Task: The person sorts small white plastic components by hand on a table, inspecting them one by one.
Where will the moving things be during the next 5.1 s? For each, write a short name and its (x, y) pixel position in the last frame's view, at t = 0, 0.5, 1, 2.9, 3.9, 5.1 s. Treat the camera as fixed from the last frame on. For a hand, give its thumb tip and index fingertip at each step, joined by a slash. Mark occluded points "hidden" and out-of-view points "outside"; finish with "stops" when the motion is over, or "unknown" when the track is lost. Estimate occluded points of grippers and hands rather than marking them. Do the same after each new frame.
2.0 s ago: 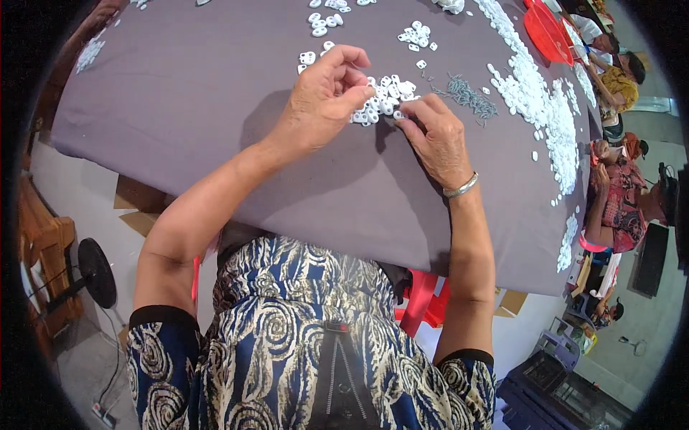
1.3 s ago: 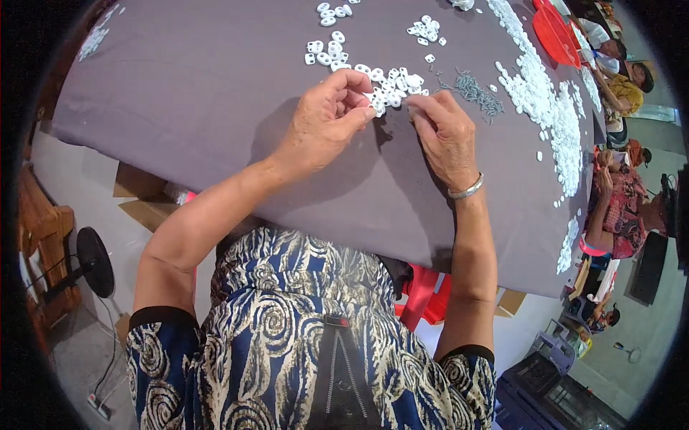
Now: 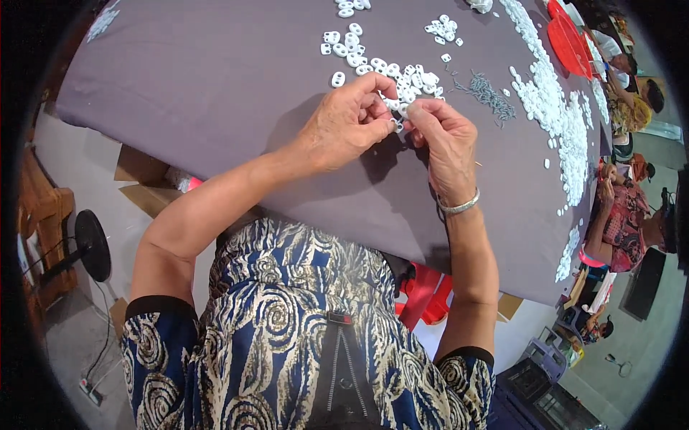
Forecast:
white oval two-hole plastic shell: (406, 110) (397, 118) (398, 118) (388, 144) hidden (344, 112)
left hand: (388, 122)/(393, 103) (388, 121)/(393, 103) (387, 124)/(394, 105) (387, 136)/(409, 110) (405, 109)/(409, 116) (336, 112)/(329, 112)
right hand: (412, 108)/(407, 107) (403, 114)/(398, 117) (397, 127)/(402, 114) (377, 147)/(393, 142) (380, 154)/(366, 142) (388, 130)/(391, 124)

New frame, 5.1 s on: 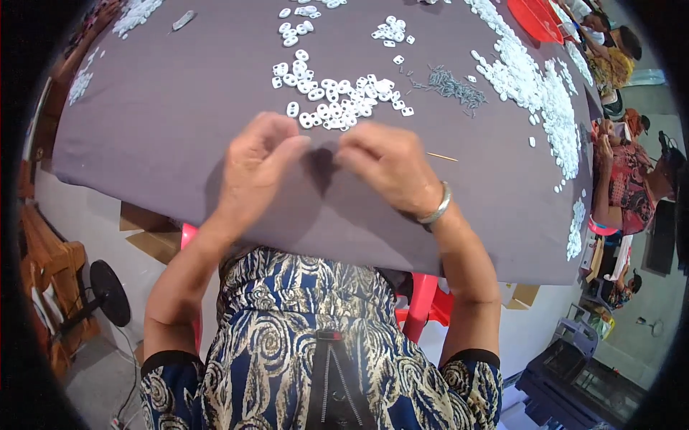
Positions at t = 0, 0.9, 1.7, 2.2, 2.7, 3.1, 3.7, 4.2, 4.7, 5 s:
white oval two-hole plastic shell: (305, 140) (222, 128) stops
small white plastic insert: hidden (396, 119) (355, 139) (363, 131) (364, 139) (367, 146) (366, 148) (365, 147) (363, 138) (359, 133)
tiny gray metal spring: hidden hidden hidden hidden (376, 118) (367, 136) (364, 141) (361, 138) hidden hidden
left hand: (298, 141)/(293, 142) (362, 140)/(369, 118) (348, 139)/(353, 120) (354, 133)/(355, 114) (357, 138)/(358, 116) (358, 144)/(362, 119) (358, 143)/(359, 117) (355, 139)/(351, 114) (355, 137)/(350, 108) (352, 133)/(346, 106)
right hand: (351, 147)/(353, 141) (402, 122)/(407, 116) (422, 90)/(420, 83) (420, 93)/(421, 90) (388, 117)/(384, 111) (376, 132)/(375, 132) (372, 136)/(374, 133) (366, 131)/(373, 132) (379, 130)/(376, 129) (371, 132)/(371, 137)

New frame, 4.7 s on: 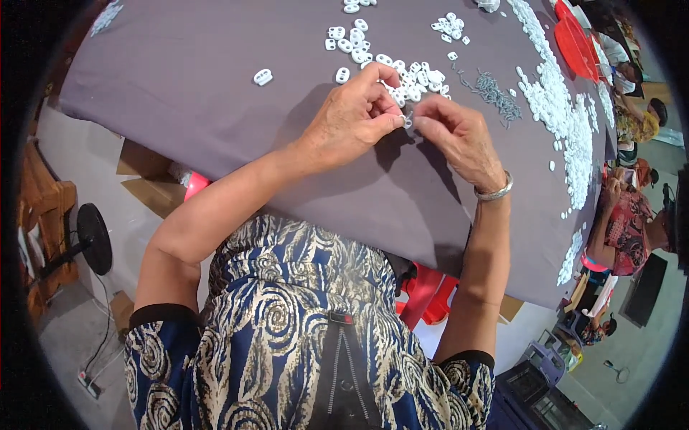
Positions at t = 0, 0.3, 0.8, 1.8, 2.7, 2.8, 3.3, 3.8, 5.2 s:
small white plastic insert: (406, 121) (404, 116) (382, 95) (384, 89) (382, 93) (384, 93) (395, 110) (405, 134) hidden
left hand: (398, 119)/(400, 89) (397, 114)/(396, 86) (377, 93)/(375, 68) (376, 85)/(369, 67) (377, 88)/(373, 71) (379, 89)/(374, 72) (388, 108)/(386, 91) (397, 131)/(403, 105) (394, 120)/(394, 97)
right hand: (424, 118)/(419, 116) (414, 118)/(412, 123) (430, 98)/(427, 101) (408, 74)/(415, 72) (444, 108)/(445, 107) (428, 114)/(432, 108) (414, 121)/(419, 113) (423, 109)/(417, 111) (399, 125)/(405, 114)

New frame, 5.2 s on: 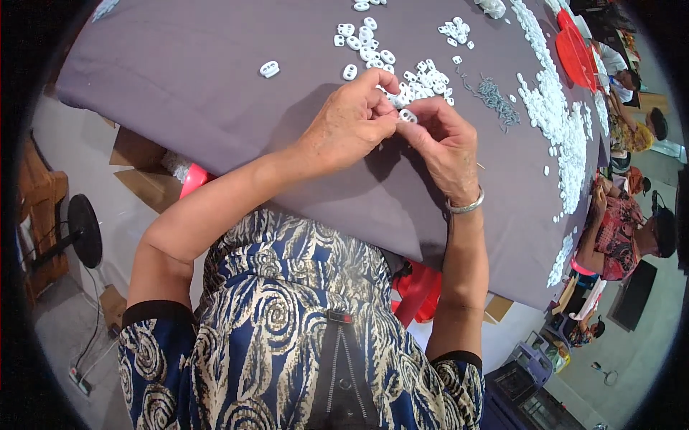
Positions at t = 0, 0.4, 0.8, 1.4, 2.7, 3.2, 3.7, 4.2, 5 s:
white oval two-hole plastic shell: (408, 116) (408, 121) (406, 125) (406, 134) hidden hidden (354, 138) (258, 57) (259, 62)
left hand: (397, 119)/(397, 96) (401, 123)/(404, 101) (405, 121)/(407, 101) (401, 125)/(407, 114) (377, 72)/(399, 93) (385, 84)/(397, 94) (358, 139)/(349, 134) (261, 59)/(255, 48) (399, 132)/(414, 98)
right hand: (401, 124)/(407, 113) (397, 132)/(409, 115) (394, 135)/(404, 114) (384, 140)/(399, 123) (376, 131)/(380, 115) (377, 120)/(390, 119) (352, 155)/(365, 142) (407, 108)/(410, 96) (411, 122)/(410, 111)

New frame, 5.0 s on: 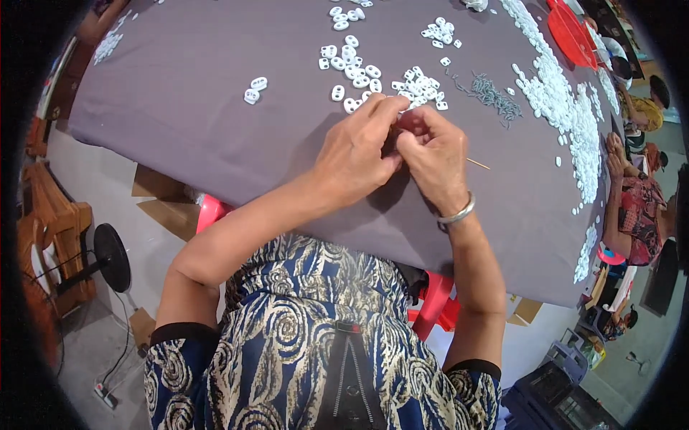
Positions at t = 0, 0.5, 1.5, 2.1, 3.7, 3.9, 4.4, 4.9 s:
small white plastic insert: (382, 118) (378, 120) (380, 130) (379, 128) (384, 155) stops
left hand: (394, 144)/(402, 108) (375, 125)/(378, 115) (372, 128)/(380, 120) (371, 126)/(377, 117) (377, 155)/(386, 128) (377, 148)/(386, 125) (379, 149)/(386, 129) (379, 151)/(386, 131)
right hand: (406, 133)/(403, 121) (386, 125)/(385, 124) (388, 131)/(384, 130) (459, 100)/(461, 98) (395, 148)/(398, 145) (462, 87)/(460, 86) (445, 70)/(453, 71) (472, 112)/(475, 118)

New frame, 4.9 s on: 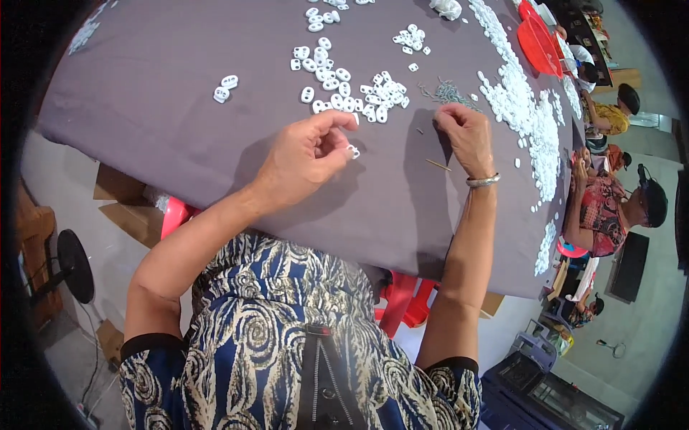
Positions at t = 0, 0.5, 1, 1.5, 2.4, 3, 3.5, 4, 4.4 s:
small white plastic insert: (353, 152) (351, 150) (353, 151) (353, 152) (353, 153) (352, 152) (366, 146) (369, 138) hidden
tiny gray metal spring: hidden hidden hidden hidden (436, 123) (432, 123) (389, 120) (371, 122) (369, 124)
left hand: (346, 152)/(354, 133) (346, 151)/(353, 131) (346, 150)/(354, 132) (346, 150)/(353, 132) (346, 152)/(353, 135) (346, 152)/(351, 136) (362, 145)/(366, 130) (365, 137)/(366, 115) unknown
right hand: (437, 116)/(438, 122) (428, 124)/(430, 123) (427, 124)/(430, 123) (426, 123)/(430, 122) (441, 121)/(443, 121) (439, 121)/(440, 114) (401, 119)/(395, 118) (379, 122)/(374, 119) (376, 124)/(374, 119)

